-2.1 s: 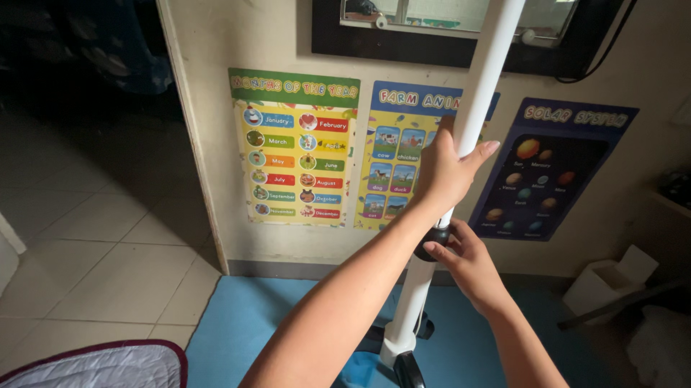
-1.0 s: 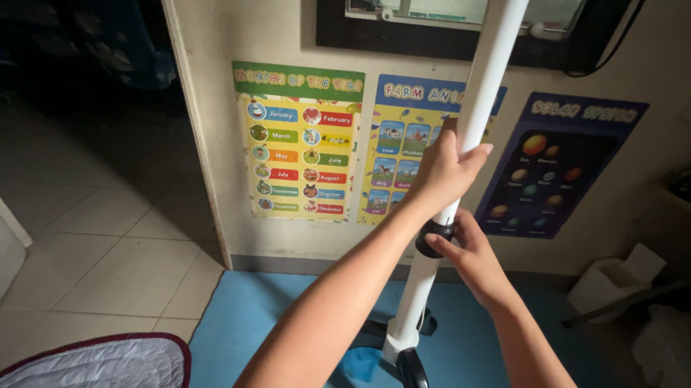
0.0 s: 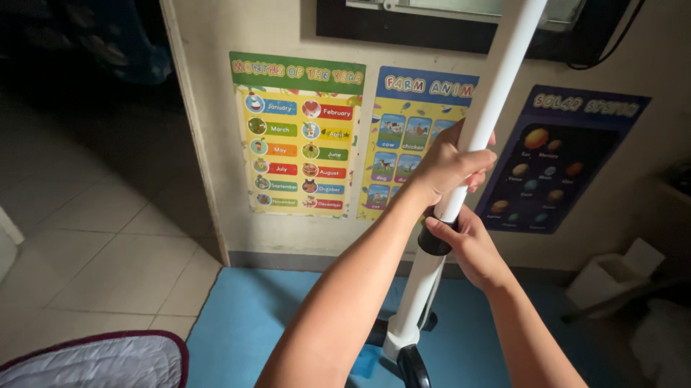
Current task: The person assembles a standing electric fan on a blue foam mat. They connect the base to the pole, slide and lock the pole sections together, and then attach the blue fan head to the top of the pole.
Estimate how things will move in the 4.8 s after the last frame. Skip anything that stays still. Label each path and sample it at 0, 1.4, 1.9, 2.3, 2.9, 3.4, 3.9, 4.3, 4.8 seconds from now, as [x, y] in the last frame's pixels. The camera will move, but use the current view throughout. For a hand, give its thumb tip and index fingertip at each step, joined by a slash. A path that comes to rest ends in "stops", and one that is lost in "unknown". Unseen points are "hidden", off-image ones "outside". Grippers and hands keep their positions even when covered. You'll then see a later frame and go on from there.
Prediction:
left hand: [494, 159]/[490, 147] [492, 165]/[489, 167] [485, 160]/[483, 158] [481, 163]/[478, 159] [482, 167]/[476, 169] [487, 178]/[480, 179] [490, 179]/[481, 181] [486, 172]/[483, 168] [490, 179]/[485, 176]
right hand: [430, 221]/[426, 209] [433, 228]/[426, 209] [434, 224]/[432, 203] [426, 226]/[422, 209] [423, 223]/[426, 205] [421, 227]/[421, 210] [413, 225]/[429, 213] [419, 220]/[431, 212] [417, 217]/[440, 207]

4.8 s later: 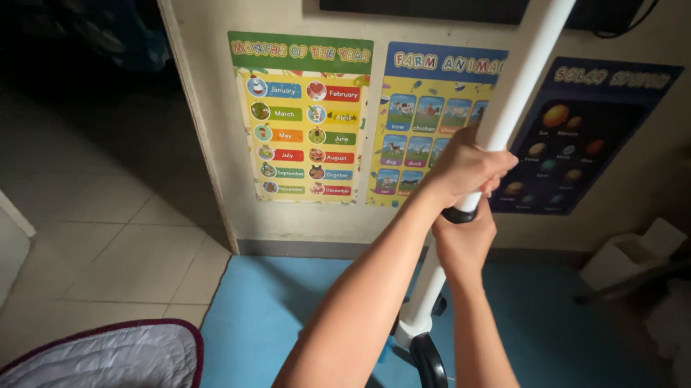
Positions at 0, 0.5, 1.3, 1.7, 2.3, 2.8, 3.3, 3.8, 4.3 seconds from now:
left hand: [512, 160]/[506, 157] [511, 162]/[498, 163] [515, 166]/[502, 161] [521, 169]/[509, 164] [510, 152]/[501, 138] [495, 219]/[454, 195] [486, 237]/[484, 217] [481, 208]/[462, 195] [487, 223]/[484, 205]
right hand: [431, 203]/[455, 192] [431, 221]/[438, 208] [434, 216]/[452, 205] [438, 231]/[440, 219] [439, 201]/[458, 200] [423, 255]/[432, 235] [416, 266]/[416, 254] [424, 243]/[433, 233] [416, 258]/[425, 248]

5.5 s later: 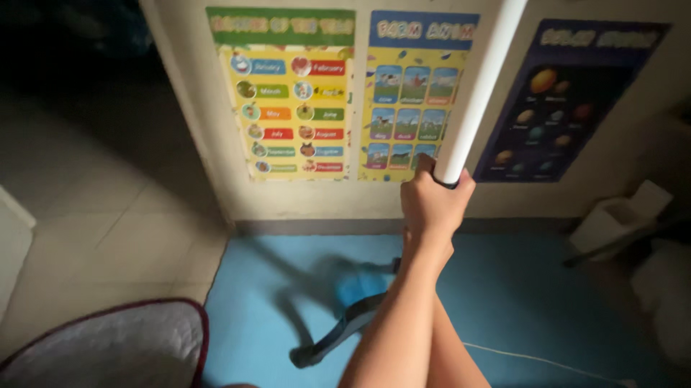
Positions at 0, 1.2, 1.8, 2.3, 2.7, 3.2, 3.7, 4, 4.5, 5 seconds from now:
white standing fan with black collar and base: [443, 192] [429, 199] [428, 202] [429, 201] [428, 197] [427, 199] [429, 203] [427, 204] [428, 205] [418, 206]
left hand: [464, 172]/[442, 167] [461, 201]/[446, 180] [454, 216]/[450, 206] [452, 212]/[447, 204] [451, 210]/[446, 199] [451, 214]/[449, 203] [451, 215]/[449, 205] [449, 215]/[446, 207] [449, 217]/[445, 207] [444, 211]/[441, 201]
right hand: [410, 219]/[422, 210] [457, 229]/[448, 208] [442, 43]/[448, 49] [445, 52]/[448, 55] [443, 54]/[447, 48] [457, 63]/[452, 55] [452, 74]/[454, 69] [454, 73]/[458, 64] [455, 70]/[455, 66] [452, 66]/[455, 64]

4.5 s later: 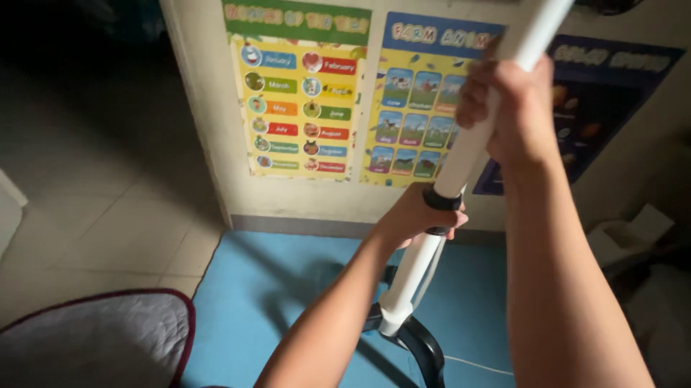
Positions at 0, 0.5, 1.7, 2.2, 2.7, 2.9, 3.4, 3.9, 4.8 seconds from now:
white standing fan with black collar and base: [442, 208] [431, 208] [439, 195] [460, 176] [451, 168] [457, 162] [443, 189] [456, 191] [429, 205]
left hand: [461, 221]/[457, 211] [457, 215]/[453, 204] [465, 190]/[454, 179] [486, 158]/[467, 146] [475, 161]/[463, 149] [486, 162]/[477, 142] [471, 180]/[459, 153] [478, 179]/[456, 148] [497, 113]/[487, 110]
right hand: [483, 68]/[483, 64] [481, 63]/[484, 61] [406, 220]/[410, 211] [428, 195]/[432, 184] [415, 195]/[420, 183] [411, 200]/[416, 188] [406, 220]/[411, 204] [415, 211]/[433, 190] [402, 233]/[407, 226]

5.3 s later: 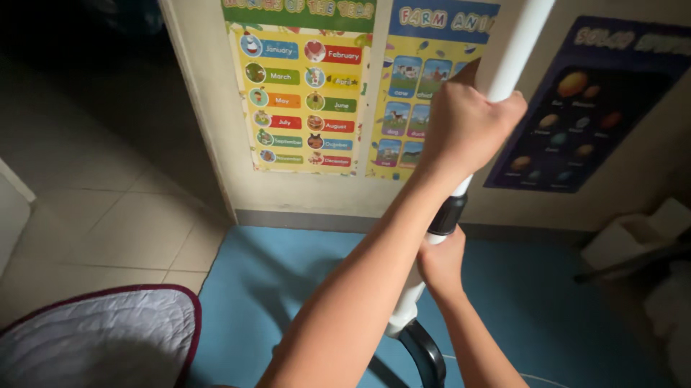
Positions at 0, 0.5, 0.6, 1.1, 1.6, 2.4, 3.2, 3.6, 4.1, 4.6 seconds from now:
white standing fan with black collar and base: [446, 211] [446, 211] [441, 209] [447, 209] [455, 210] [474, 196] [466, 212] [457, 224] [458, 215] [451, 216]
left hand: [520, 98]/[510, 104] [523, 110]/[511, 114] [524, 113]/[510, 116] [515, 91]/[502, 85] [537, 97]/[511, 84] outside [556, 118]/[526, 110] [553, 142]/[518, 147] [521, 114]/[507, 96] [512, 139]/[507, 129]
right hand: [407, 227]/[416, 219] [411, 230]/[437, 198] [415, 213]/[432, 184] [426, 189]/[431, 178] [439, 189]/[442, 175] [442, 194]/[440, 189] [436, 198]/[463, 177] [433, 217]/[434, 201] [429, 199]/[442, 191] [425, 206]/[431, 196]

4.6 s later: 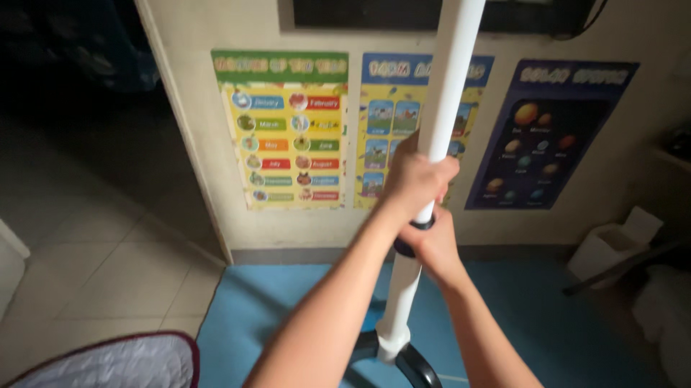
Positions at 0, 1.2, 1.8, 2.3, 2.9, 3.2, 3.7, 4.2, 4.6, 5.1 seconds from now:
left hand: [453, 166]/[449, 158] [455, 178]/[451, 179] [443, 232]/[428, 221] [444, 232]/[432, 218] [443, 235]/[434, 207] [444, 236]/[433, 223] [441, 246]/[421, 235] [437, 245]/[424, 236] [438, 244]/[422, 232] [442, 243]/[430, 232]
right hand: [393, 226]/[398, 218] [473, 103]/[460, 73] [428, 71]/[433, 69] [437, 73]/[447, 66] [426, 77]/[428, 69] [428, 77]/[439, 70] [432, 79]/[435, 75] [420, 72]/[431, 68] [433, 79]/[440, 71] [415, 118]/[424, 124]

